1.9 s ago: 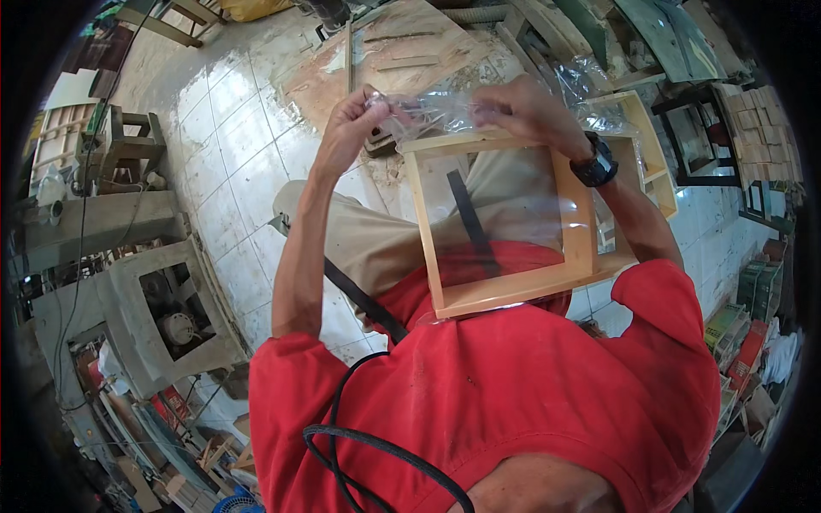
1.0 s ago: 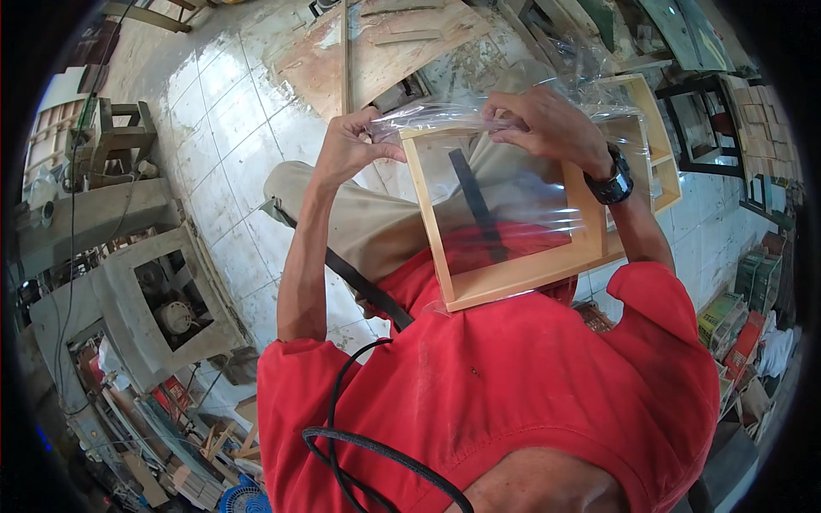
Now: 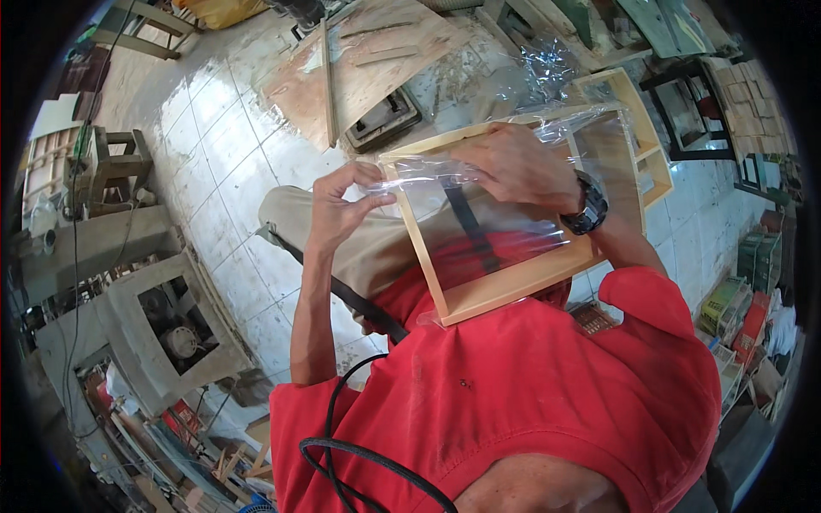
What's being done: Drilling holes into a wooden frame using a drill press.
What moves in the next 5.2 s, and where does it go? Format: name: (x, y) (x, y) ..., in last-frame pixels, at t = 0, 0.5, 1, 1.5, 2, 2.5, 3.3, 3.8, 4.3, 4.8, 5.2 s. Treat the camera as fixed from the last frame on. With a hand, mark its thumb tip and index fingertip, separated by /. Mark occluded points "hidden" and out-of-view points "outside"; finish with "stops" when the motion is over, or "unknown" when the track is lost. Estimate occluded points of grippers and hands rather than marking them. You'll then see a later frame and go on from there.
wooden frame covered in clear plastic film: (516, 212) (522, 203) (529, 200) (511, 214) (520, 219) (480, 206) (546, 213) (498, 207) (482, 203) (478, 197) (486, 206)
left hand: (390, 199)/(376, 192) (376, 141)/(368, 151) (382, 102)/(386, 117) (398, 179)/(386, 157) (407, 304)/(389, 247) (305, 235)/(315, 230) (239, 199)/(245, 240) (368, 301)/(361, 293) (375, 318)/(375, 307) (346, 226)/(341, 211) (344, 138)/(369, 140)
right hand: (471, 182)/(456, 160) (458, 169)/(447, 153) (555, 49)/(553, 43) (619, 219)/(618, 180) (651, 279)/(643, 234) (667, 227)/(663, 214) (729, 192)/(735, 159) (630, 269)/(629, 255) (610, 254)/(611, 244) (641, 188)/(625, 159) (600, 205)/(594, 189)

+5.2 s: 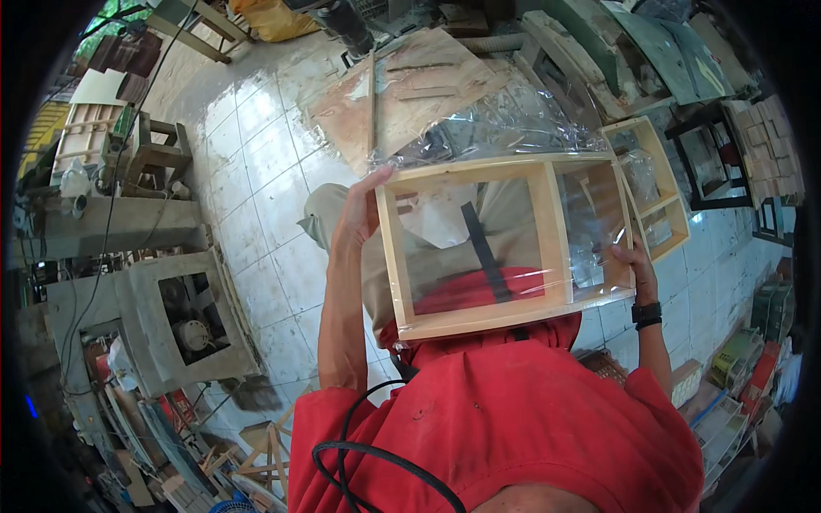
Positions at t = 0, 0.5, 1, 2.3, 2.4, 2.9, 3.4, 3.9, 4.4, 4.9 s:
wooden frame covered in clear plastic film: (507, 241) (507, 241) (511, 232) (475, 88) (471, 85) (533, 109) (539, 120) (532, 113) (521, 108) (545, 138)
left hand: (382, 164)/(404, 169) (386, 142)/(402, 161) (379, 150)/(405, 158) (398, 116)/(396, 103) (393, 112)/(391, 103) (462, 140)/(440, 124) (447, 146)/(424, 125) (447, 141)/(425, 120) (421, 121)/(426, 131) (413, 82)/(409, 90)
right hand: (615, 247)/(611, 232) (620, 246)/(610, 233) (631, 246)/(616, 237) (579, 114)/(582, 109) (576, 101)/(570, 102) (654, 159)/(634, 150) (670, 180)/(659, 176) (661, 175)/(651, 175) (645, 157)/(633, 152) (644, 167)/(636, 166)

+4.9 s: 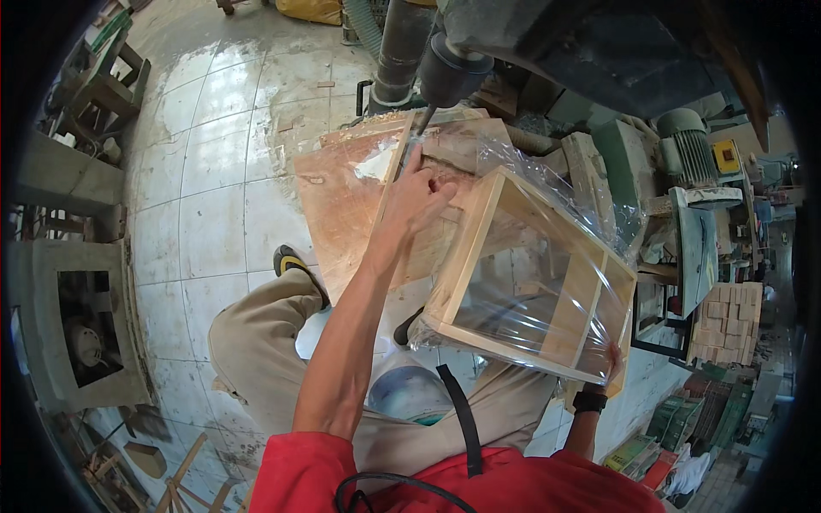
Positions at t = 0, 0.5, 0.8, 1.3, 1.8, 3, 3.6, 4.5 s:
wooden frame covered in clear plastic film: (532, 280) (541, 278) (555, 272) (550, 268) (509, 206) (503, 185) (510, 183) (510, 180)
left hand: (445, 190)/(431, 190) (480, 314)/(447, 269) (491, 310)/(450, 257) (489, 296)/(449, 256) (419, 222)/(388, 221) (399, 204)/(407, 186) (406, 210)/(412, 179) (411, 212)/(414, 176)
right hand: (617, 347)/(609, 342) (619, 348)/(608, 335) (627, 346)/(614, 331) (627, 344)/(617, 326) (599, 252)/(585, 243) (601, 216)/(590, 206) (599, 212)/(589, 205) (594, 235)/(587, 218)

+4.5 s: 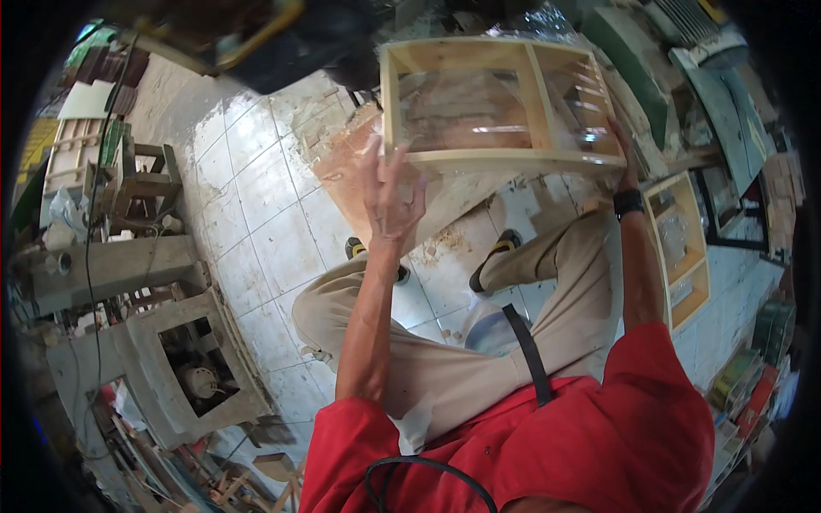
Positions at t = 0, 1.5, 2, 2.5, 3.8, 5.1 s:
wooden frame covered in clear plastic film: (498, 109) (491, 99) (478, 108) (473, 121) (491, 116) (489, 116)
drill press feed lever with black grip: hidden hidden hidden (668, 7) (570, 59) (574, 61)
left hand: (415, 173)/(397, 144) (408, 113)/(369, 115) (407, 119)/(352, 136) (389, 135)/(343, 143) (401, 129)/(394, 123) (406, 130)/(400, 124)

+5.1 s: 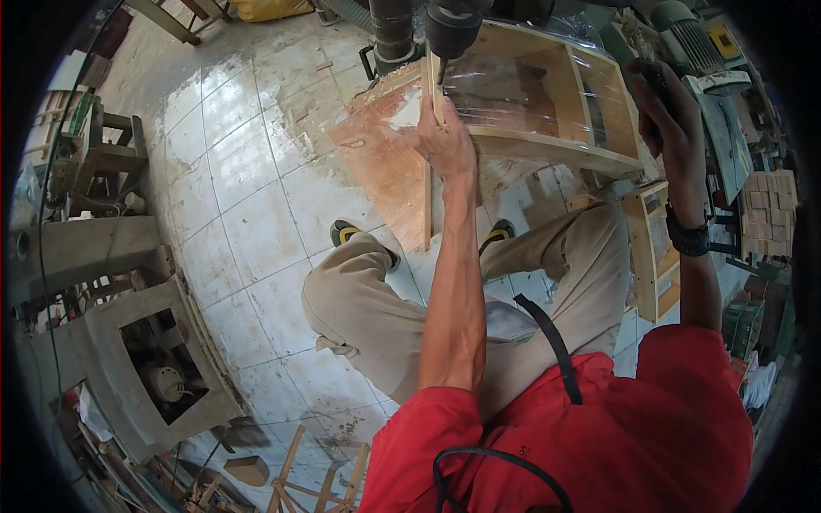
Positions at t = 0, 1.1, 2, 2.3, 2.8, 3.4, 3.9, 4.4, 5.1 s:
drill press feed lever with black grip: (653, 77) (691, 73) (640, 76) (639, 77) (640, 77) (630, 76) (628, 76) (620, 76) (638, 82)
right hand: (643, 86)/(627, 68) (691, 95)/(683, 57) (623, 80)/(615, 71) (622, 82)/(614, 73) (624, 80)/(614, 72) (612, 80)/(606, 71) (609, 77)/(604, 70) (601, 73)/(597, 69) (618, 81)/(614, 75)

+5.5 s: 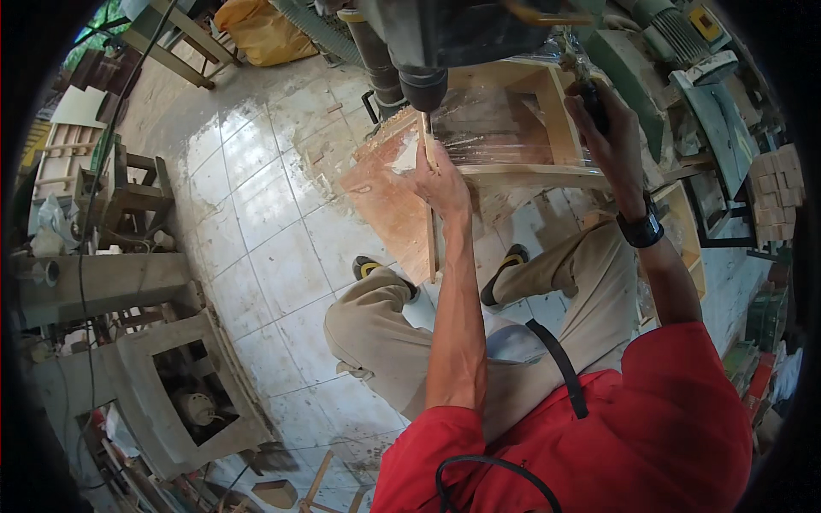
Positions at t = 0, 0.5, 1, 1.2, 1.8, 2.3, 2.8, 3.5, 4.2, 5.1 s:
wooden frame covered in clear plastic film: (520, 128) (530, 128) (500, 174) (504, 171) (530, 123) (522, 125) (515, 128) stops
drill press feed lever with black grip: (590, 97) (544, 106) (558, 99) (558, 96) (547, 99) (573, 93) (552, 79) (532, 69) (520, 55) (522, 56)
left hand: (436, 145)/(423, 140) (425, 151)/(429, 154) (418, 163)/(394, 174) (412, 161)/(413, 169) (425, 147)/(426, 145) (440, 141)/(428, 135) stops
right hand: (568, 98)/(571, 95) (543, 111)/(551, 96) (554, 124)/(550, 110) (551, 119)/(548, 107) (533, 101)/(543, 87) (550, 88)/(550, 81) (532, 79)/(527, 80) (514, 72)/(507, 73) (499, 52)/(494, 53) (502, 54)/(500, 54)

